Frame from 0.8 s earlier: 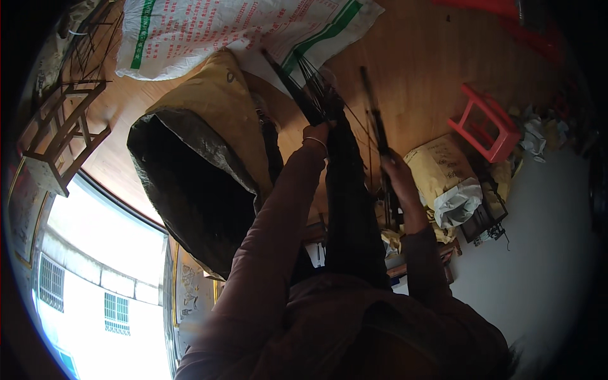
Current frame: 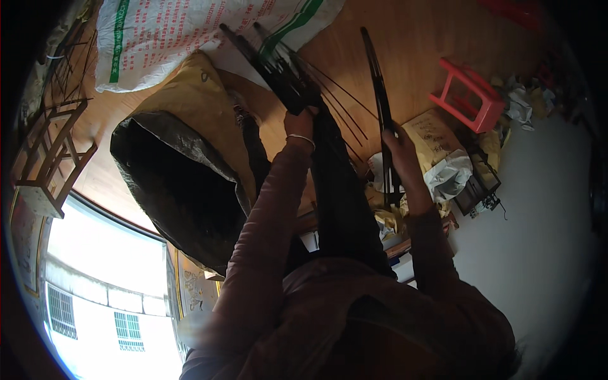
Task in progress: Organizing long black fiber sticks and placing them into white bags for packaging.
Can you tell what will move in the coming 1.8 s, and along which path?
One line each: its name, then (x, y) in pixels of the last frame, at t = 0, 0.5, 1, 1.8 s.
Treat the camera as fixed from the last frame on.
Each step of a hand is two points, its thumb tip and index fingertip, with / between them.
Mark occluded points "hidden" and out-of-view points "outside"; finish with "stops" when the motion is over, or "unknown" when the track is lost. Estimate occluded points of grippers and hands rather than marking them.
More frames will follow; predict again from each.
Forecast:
thick bundle of black fiber sticks: (293, 90) (274, 55) (234, 67) (207, 113)
slim bundle of black fiber sticks: (385, 116) (375, 97) (362, 95) (376, 71)
left hand: (313, 107)/(310, 106) (302, 68)/(299, 66) (265, 73)/(263, 73) (197, 135)/(230, 123)
right hand: (386, 131)/(388, 120) (386, 111)/(377, 99) (372, 110)/(361, 95) (375, 99)/(365, 92)

